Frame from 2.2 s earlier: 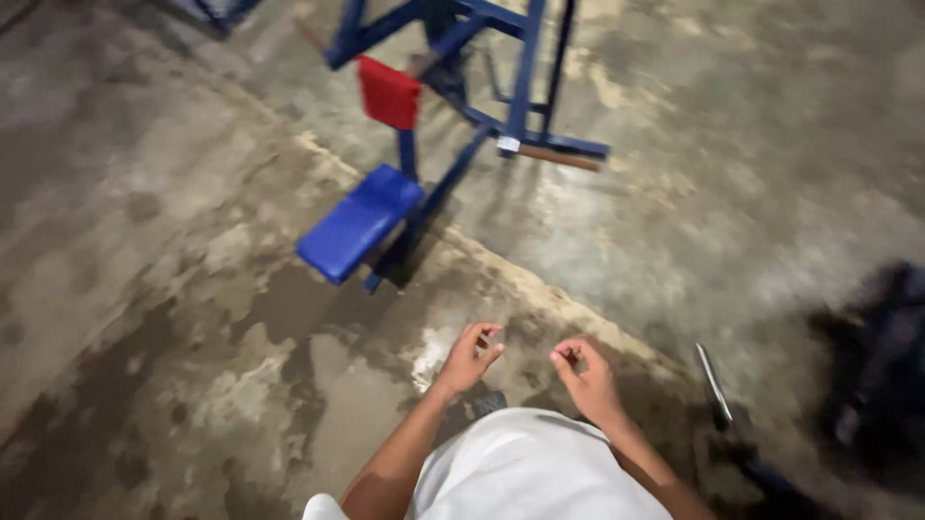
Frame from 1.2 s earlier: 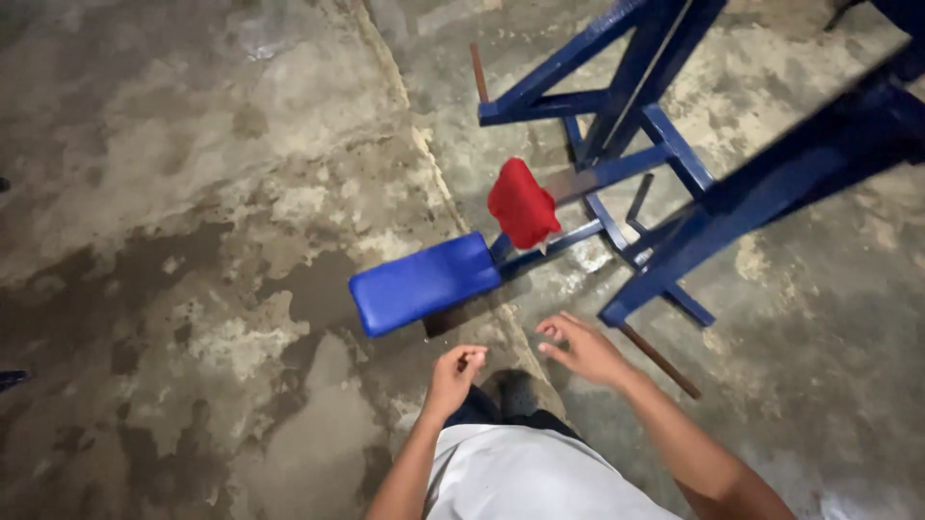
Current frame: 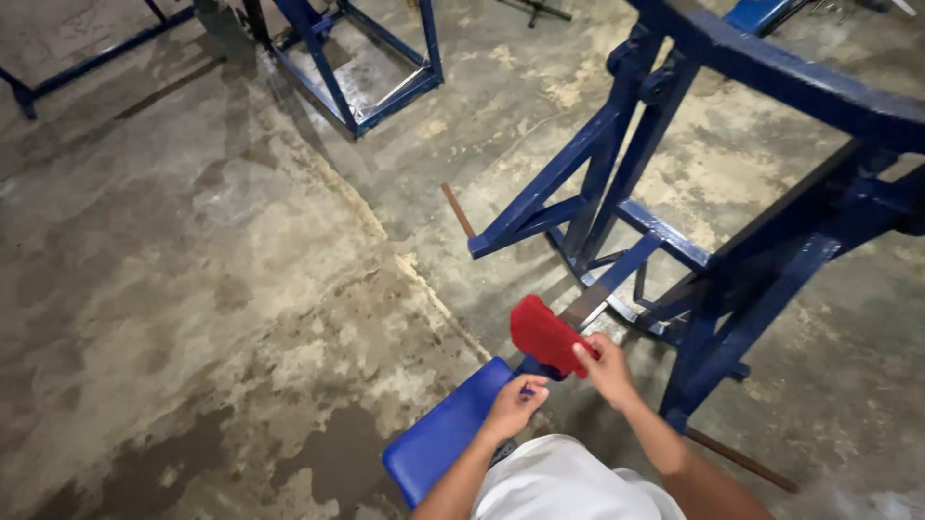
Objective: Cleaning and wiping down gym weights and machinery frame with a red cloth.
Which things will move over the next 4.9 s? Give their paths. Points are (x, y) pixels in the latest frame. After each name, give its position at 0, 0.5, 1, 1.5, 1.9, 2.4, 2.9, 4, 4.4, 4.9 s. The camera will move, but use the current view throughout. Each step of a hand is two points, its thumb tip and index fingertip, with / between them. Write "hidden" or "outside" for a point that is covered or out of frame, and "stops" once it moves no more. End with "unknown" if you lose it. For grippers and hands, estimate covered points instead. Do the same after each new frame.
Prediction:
red cloth: (548, 337) (586, 411) outside outside outside outside outside outside outside outside
left hand: (546, 392)/(544, 379) (570, 411)/(561, 393) outside outside outside outside outside outside outside outside
right hand: (577, 347)/(583, 349) (624, 444)/(632, 441) outside outside outside outside outside outside outside outside

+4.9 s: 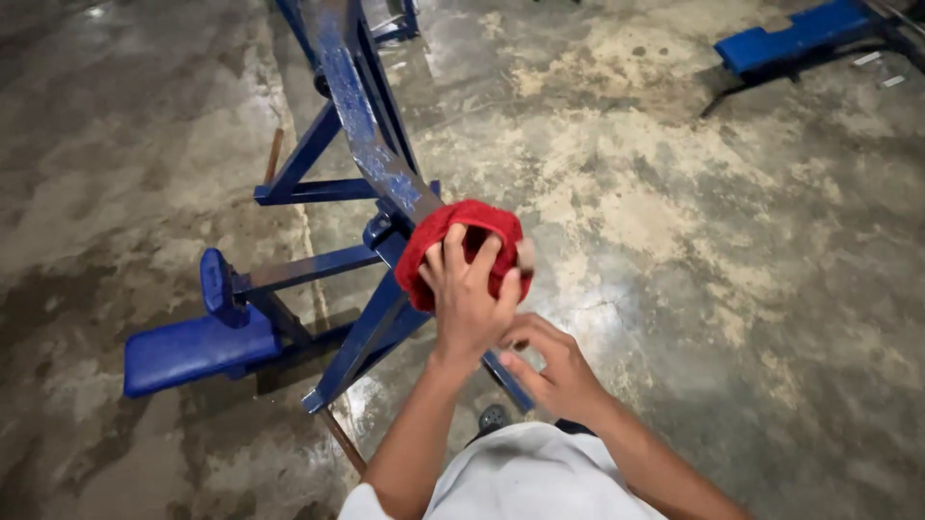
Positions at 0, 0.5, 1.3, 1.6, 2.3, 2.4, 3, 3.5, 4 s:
red cloth: (465, 248) (454, 260) (486, 252) (474, 252) (468, 255) (459, 248) (469, 249) (503, 277) (477, 284)
left hand: (514, 270)/(496, 235) (475, 270)/(445, 245) (510, 266)/(484, 240) (501, 287)/(457, 265) (507, 302)/(450, 274) (483, 302)/(433, 259) (504, 315)/(450, 267) (478, 313)/(433, 300) (433, 277)/(429, 272)
right hand: (504, 360)/(498, 335) (494, 289)/(472, 239) (506, 230)/(501, 217) (529, 292)/(506, 236) (504, 293)/(494, 231) (485, 291)/(472, 222) (485, 304)/(468, 265) (534, 277)/(514, 265) (506, 244)/(492, 207)

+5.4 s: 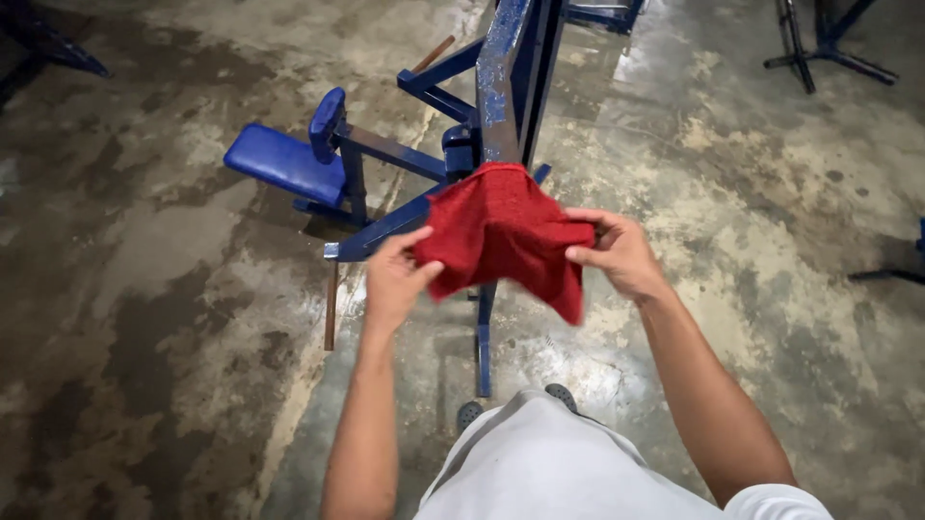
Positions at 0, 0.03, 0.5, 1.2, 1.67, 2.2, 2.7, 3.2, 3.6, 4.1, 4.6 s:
red cloth: (503, 235) (506, 240) (583, 212) (674, 172) (513, 144) (517, 15) outside (519, 16) outside outside outside
left hand: (439, 264)/(431, 227) (435, 261)/(426, 224) (475, 188)/(474, 194) (624, 199)/(613, 166) (545, 223)/(459, 162) (539, 181)/(432, 137) (601, 89)/(536, 36) (572, 26)/outside (573, 21)/outside outside outside
right hand: (572, 251)/(572, 204) (578, 246)/(576, 208) (690, 151)/(688, 164) (694, 154)/(687, 133) (517, 198)/(495, 164) (516, 51)/(498, 28) (534, 12)/outside (527, 53)/(505, 35) outside outside outside

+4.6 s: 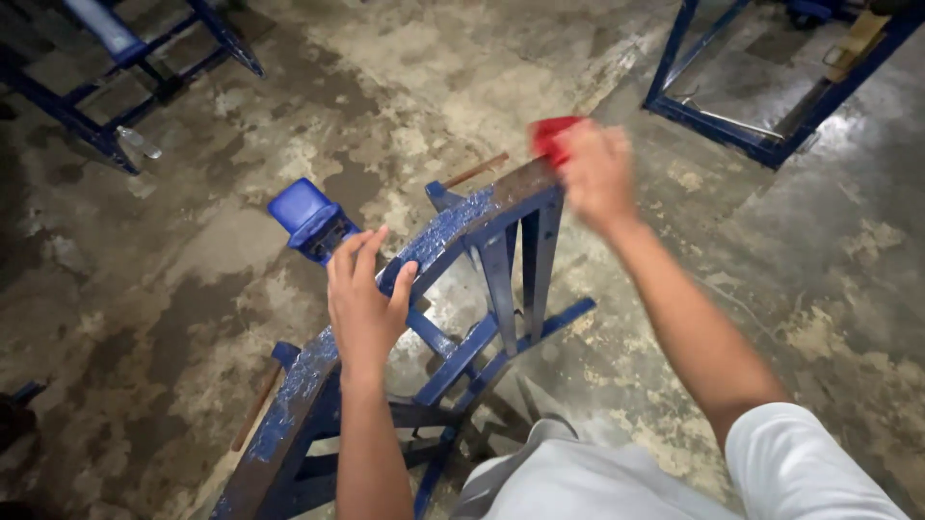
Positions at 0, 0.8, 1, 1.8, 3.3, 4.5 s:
red cloth: (561, 142) (592, 172) (500, 236) (482, 207) (372, 349) outside
left hand: (413, 264)/(383, 228) (433, 259)/(408, 229) (430, 260)/(409, 236) (321, 419)/(301, 393) outside/(179, 473) outside/(185, 477)
right hand: (565, 168)/(561, 139) (527, 219)/(566, 188) (479, 278)/(483, 250) (442, 260)/(470, 222) (345, 393)/(358, 361) outside

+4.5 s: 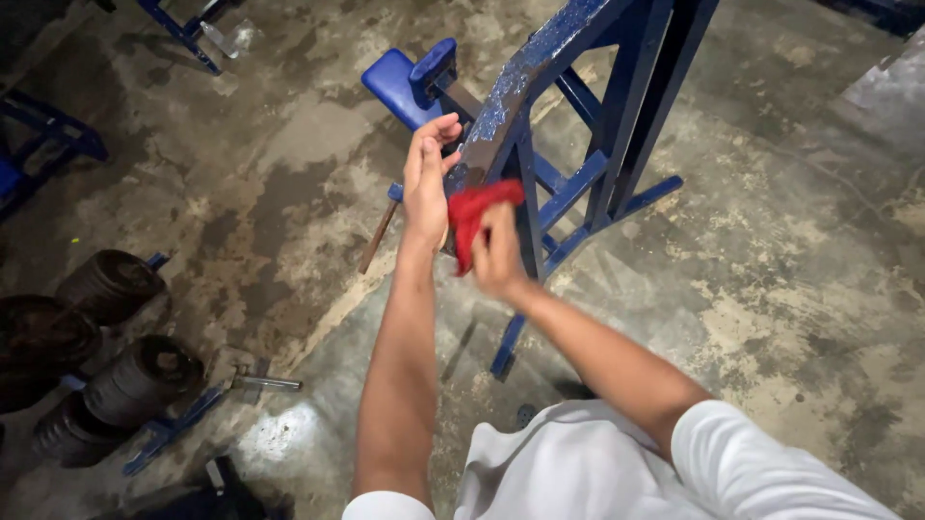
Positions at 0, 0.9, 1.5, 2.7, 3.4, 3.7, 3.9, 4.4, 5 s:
red cloth: (480, 217) (448, 299) (420, 215) (446, 166) (494, 127) (474, 134) (416, 189) (482, 83) (535, 59)
left hand: (427, 139)/(452, 123) (440, 329)/(438, 307) (443, 243)/(443, 226) (447, 202)/(457, 168) (499, 164)/(513, 147) (468, 160)/(489, 159) (405, 221)/(428, 183) (482, 101)/(499, 77) (532, 69)/(545, 74)
right hand: (474, 229)/(482, 222) (456, 316)/(452, 304) (491, 310)/(484, 291) (423, 240)/(415, 208) (378, 184)/(412, 156) (392, 178)/(422, 144) (394, 187)/(420, 153) (384, 138)/(413, 82) (389, 122)/(433, 67)

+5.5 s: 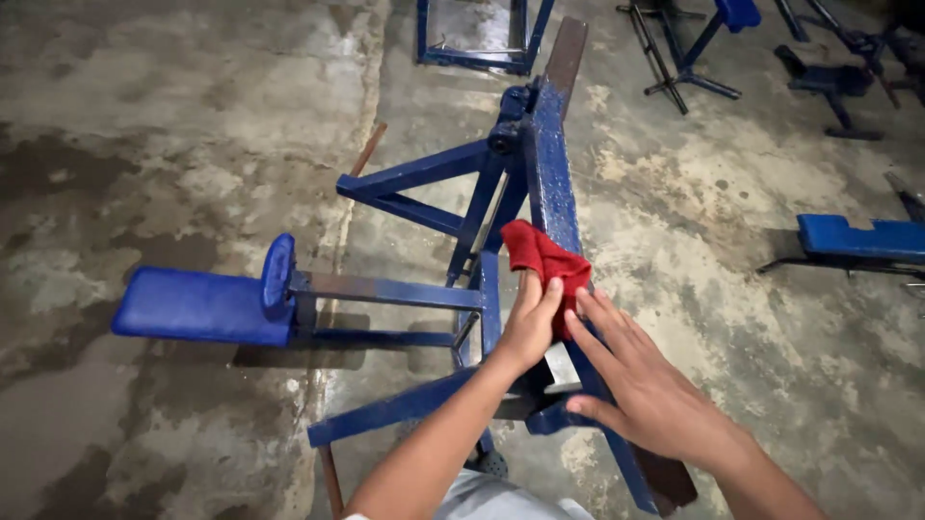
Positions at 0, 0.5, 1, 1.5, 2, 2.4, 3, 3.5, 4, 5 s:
red cloth: (546, 266) (533, 139) (536, 228) (528, 253) (657, 508) outside (919, 393) outside (869, 144) outside
left hand: (556, 274)/(537, 239) (551, 150)/(531, 125) (559, 251)/(544, 220) (545, 282)/(531, 238) outside outside (913, 382)/(911, 366) outside (901, 117)/(899, 119) outside
right hand: (570, 408)/(569, 314) (524, 363)/(538, 274) (465, 347)/(484, 269) (484, 427)/(502, 352) outside outside outside (913, 284)/(884, 271) (866, 153)/(825, 153) outside

